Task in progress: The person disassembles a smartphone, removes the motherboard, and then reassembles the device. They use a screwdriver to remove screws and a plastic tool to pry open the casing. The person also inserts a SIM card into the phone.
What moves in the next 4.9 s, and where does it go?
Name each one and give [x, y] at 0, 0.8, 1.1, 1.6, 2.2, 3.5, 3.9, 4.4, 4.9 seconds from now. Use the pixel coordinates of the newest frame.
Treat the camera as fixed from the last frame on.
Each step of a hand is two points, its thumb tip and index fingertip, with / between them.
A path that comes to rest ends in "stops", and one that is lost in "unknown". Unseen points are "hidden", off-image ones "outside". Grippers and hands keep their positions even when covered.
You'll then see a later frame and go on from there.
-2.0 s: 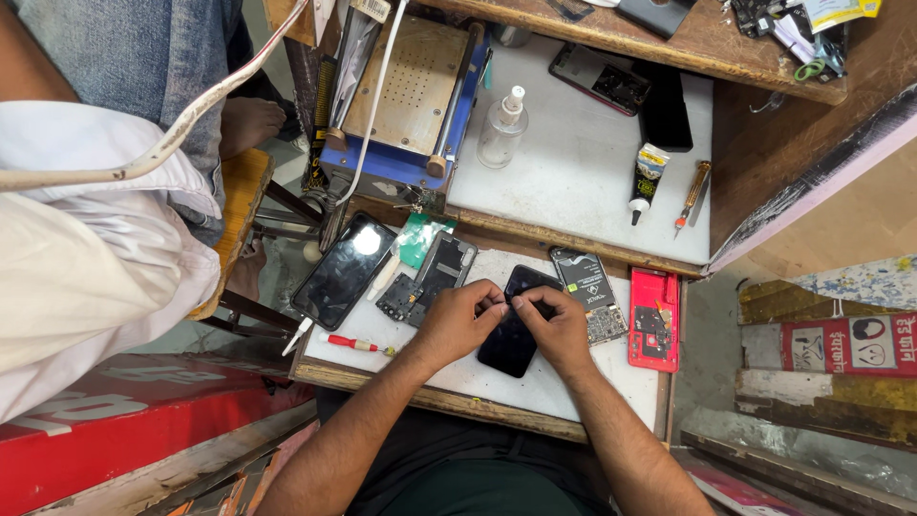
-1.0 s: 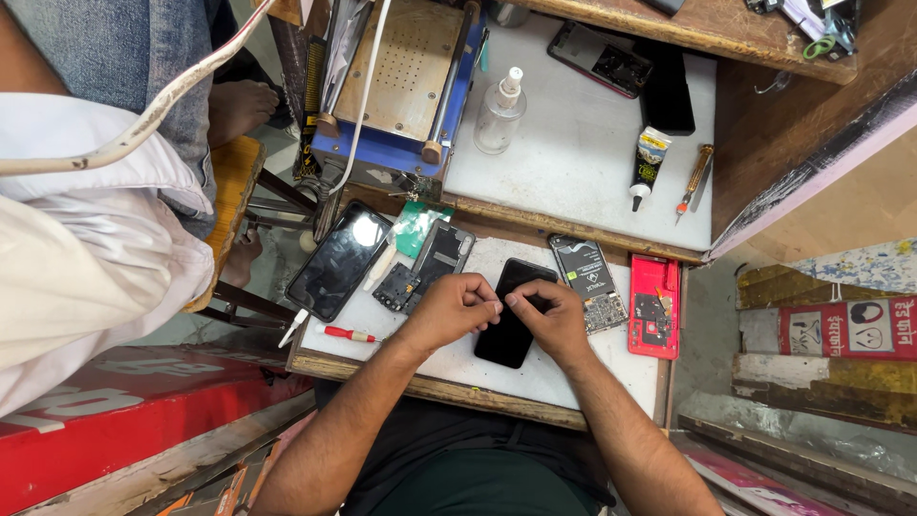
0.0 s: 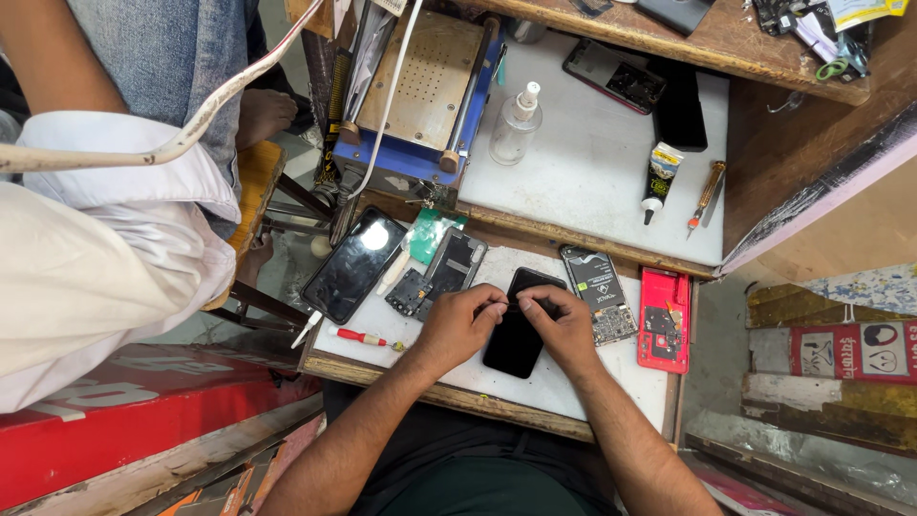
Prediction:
black smartphone: [521, 324] [521, 324] [521, 324] [521, 324] [521, 324] [547, 334] [545, 339] [525, 327] [528, 322]
black SIM tray: [509, 304] [517, 304] [515, 314] [522, 310] hidden [504, 310] [523, 314] [525, 345] [512, 330]
left hand: [504, 306]/[504, 301] [511, 309]/[508, 300] [512, 309]/[509, 301] [515, 310]/[516, 300] [516, 307]/[519, 298] [491, 309]/[498, 300] [513, 314]/[517, 303] [510, 348]/[520, 336] [501, 327]/[508, 319]
right hand: [521, 302]/[520, 298] [524, 310]/[528, 308] [524, 315]/[526, 314] [528, 316]/[529, 316] [526, 316]/[529, 315] [567, 311]/[566, 289] [577, 319]/[576, 303] [556, 336]/[568, 321] [548, 322]/[558, 304]

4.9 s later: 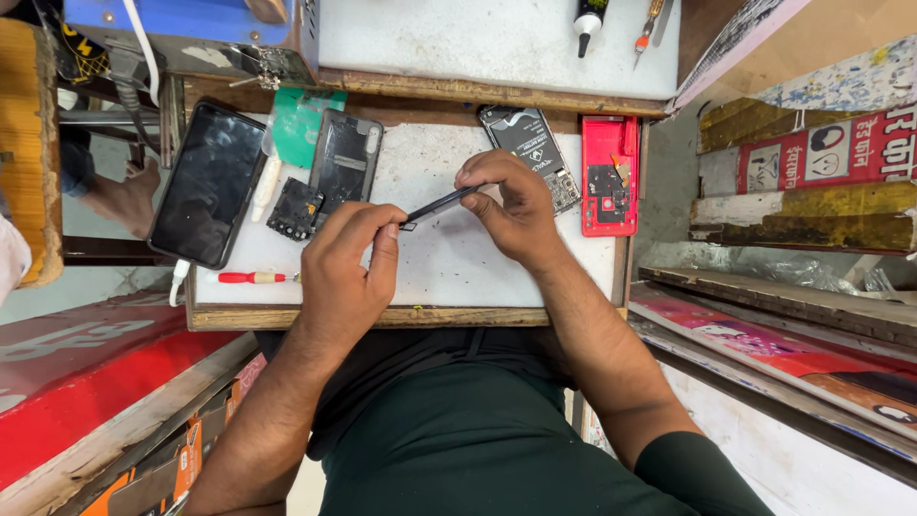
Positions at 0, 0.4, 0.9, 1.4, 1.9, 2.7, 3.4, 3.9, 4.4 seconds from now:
black smartphone: [430, 209] [401, 218] [404, 212] [432, 213] [427, 220] [427, 219] [426, 216] [446, 213] [450, 213]
black SIM tray: [407, 226] hidden hidden hidden [373, 230] hidden hidden hidden hidden
left hand: [393, 226]/[398, 214] [466, 226]/[482, 205] [449, 239]/[455, 225] [424, 251]/[433, 242] [359, 233]/[344, 213] [448, 247]/[449, 240] [360, 235]/[351, 223] [443, 203]/[429, 196] [445, 212]/[432, 204]
right hand: [460, 202]/[467, 178] [469, 197]/[487, 149] [464, 196]/[480, 156] [461, 208]/[476, 169] [459, 216]/[465, 195] [459, 211]/[465, 191] [460, 211]/[468, 194] [460, 218]/[464, 194] [459, 222]/[464, 206]

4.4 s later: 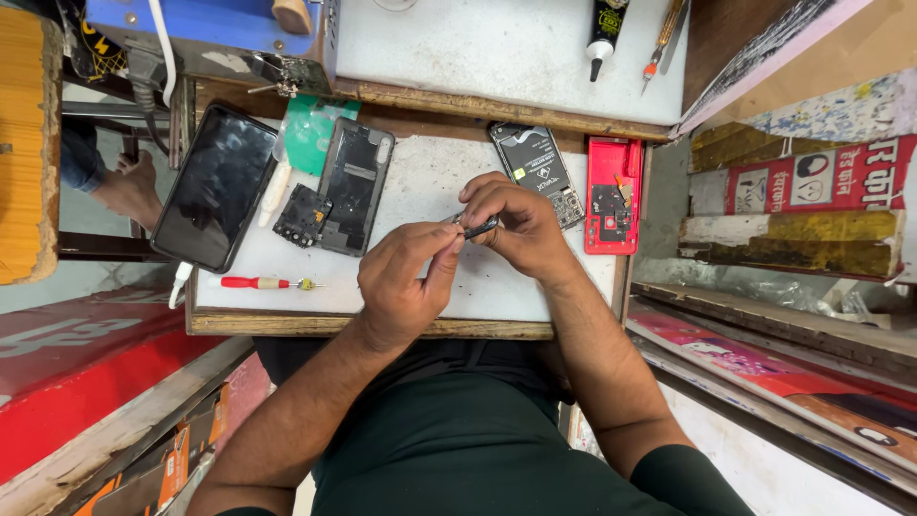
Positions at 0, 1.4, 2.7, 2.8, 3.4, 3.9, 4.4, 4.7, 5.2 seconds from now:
black smartphone: [461, 235] [476, 212] [460, 195] stops
left hand: [459, 236]/[448, 228] [467, 209]/[461, 205] [446, 209]/[442, 194] [448, 212]/[442, 198] [438, 227]/[439, 207] [445, 229]/[442, 203] [447, 230]/[449, 212] [447, 233]/[452, 215] [451, 221]/[449, 211]
right hand: [469, 243]/[474, 227] [472, 225]/[474, 205] [456, 231]/[461, 202] [455, 232]/[461, 202] [457, 234]/[461, 208] [457, 235]/[462, 211] [456, 238]/[461, 210] [459, 237]/[462, 211] [464, 229]/[466, 219]

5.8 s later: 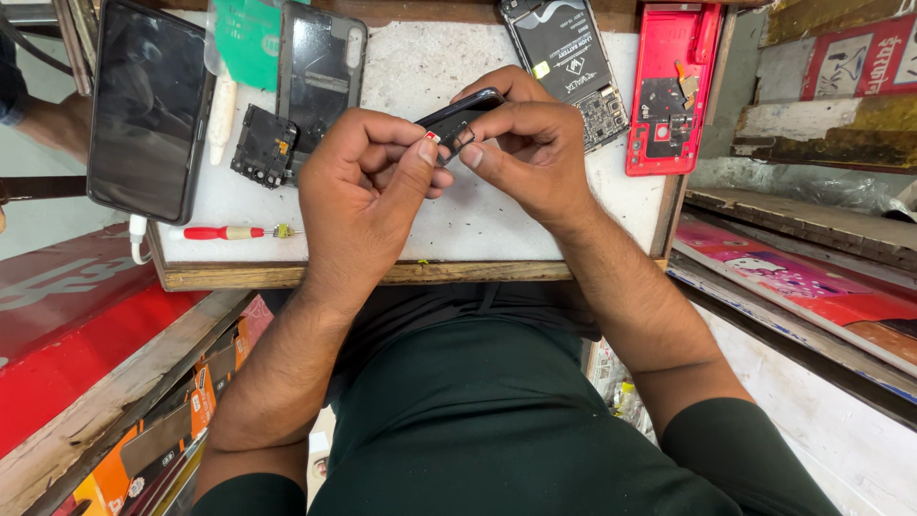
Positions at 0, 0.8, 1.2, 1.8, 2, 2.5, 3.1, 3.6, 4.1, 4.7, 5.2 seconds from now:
black smartphone: [449, 122] [455, 127] [454, 127] [459, 124] [464, 121] [463, 126] [450, 129] [437, 137] [440, 128] [431, 139] [430, 166]
black SIM tray: [457, 140] [462, 145] [460, 146] [464, 152] [464, 152] [460, 147] [455, 142] hidden hidden [445, 170] [410, 162]
red and white SIM card: [433, 138] [435, 141] [432, 139] [461, 148] [463, 148] hidden hidden hidden hidden hidden [406, 160]
left hand: [427, 147]/[418, 143] [424, 146]/[426, 137] [423, 146]/[427, 137] [448, 154]/[447, 142] [450, 154]/[449, 142] [451, 163]/[454, 147] [424, 144]/[426, 129] [408, 145]/[412, 127] [443, 152]/[438, 133] [440, 174]/[434, 155] [399, 158]/[399, 138]
right hand: [466, 152]/[462, 141] [469, 155]/[465, 144] [469, 155]/[466, 144] [464, 164]/[464, 151] [461, 165]/[462, 148] [463, 170]/[462, 157] [469, 148]/[458, 138] [465, 140]/[457, 132] [454, 153]/[447, 138] [450, 169]/[452, 154] [457, 162]/[470, 123]

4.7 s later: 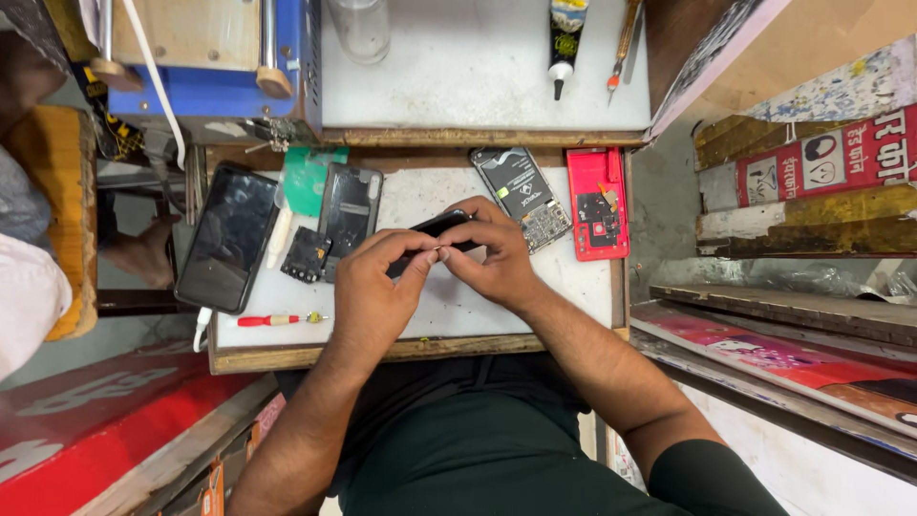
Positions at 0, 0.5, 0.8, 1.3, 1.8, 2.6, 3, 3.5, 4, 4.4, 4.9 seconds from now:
black smartphone: [427, 232] [426, 247] [435, 251] [457, 244] [469, 224] [458, 234] [458, 233] [459, 227] [442, 249] [423, 243] [423, 231]
black SIM tray: [437, 252] [413, 242] hidden hidden hidden hidden hidden hidden hidden hidden hidden
left hand: [433, 252]/[429, 240] [406, 239]/[406, 227] [431, 239]/[428, 227] [436, 249]/[450, 230] [450, 243]/[451, 215] [451, 221]/[447, 211] [444, 226]/[452, 209] [457, 241]/[456, 216] [440, 251]/[432, 209] [412, 226]/[413, 194] [413, 225]/[410, 198]
right hand: [441, 253]/[442, 243] [446, 247]/[453, 221] [449, 254]/[448, 239] [452, 256]/[452, 242] [458, 234]/[451, 226] [461, 225]/[452, 219] [460, 226]/[453, 219] [463, 224]/[455, 220] [482, 222]/[470, 193] [453, 247]/[433, 201] [458, 219]/[433, 203]

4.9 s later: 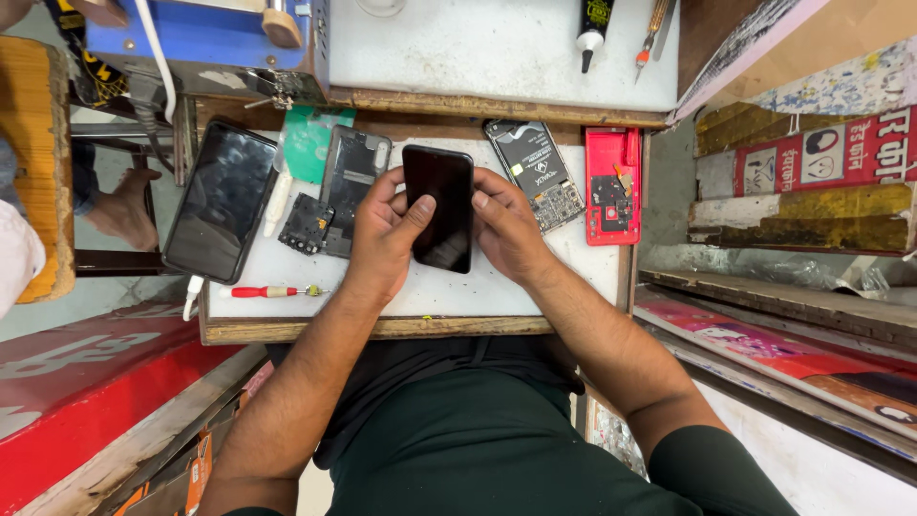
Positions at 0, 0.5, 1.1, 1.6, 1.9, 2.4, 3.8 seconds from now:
black smartphone: [438, 208] [442, 207] [445, 206] [443, 205] [443, 203] [443, 204] [457, 188]
left hand: [428, 201]/[425, 172] [406, 192]/[430, 171] [406, 188]/[433, 171] [405, 187]/[431, 171] [404, 186]/[431, 172] [405, 187]/[432, 172] [436, 173]/[461, 150]
right hand: [478, 198]/[451, 179] [486, 177]/[452, 170] [492, 175]/[455, 167] [485, 174]/[450, 166] [483, 175]/[449, 165] [483, 175]/[451, 167] [497, 155]/[470, 136]

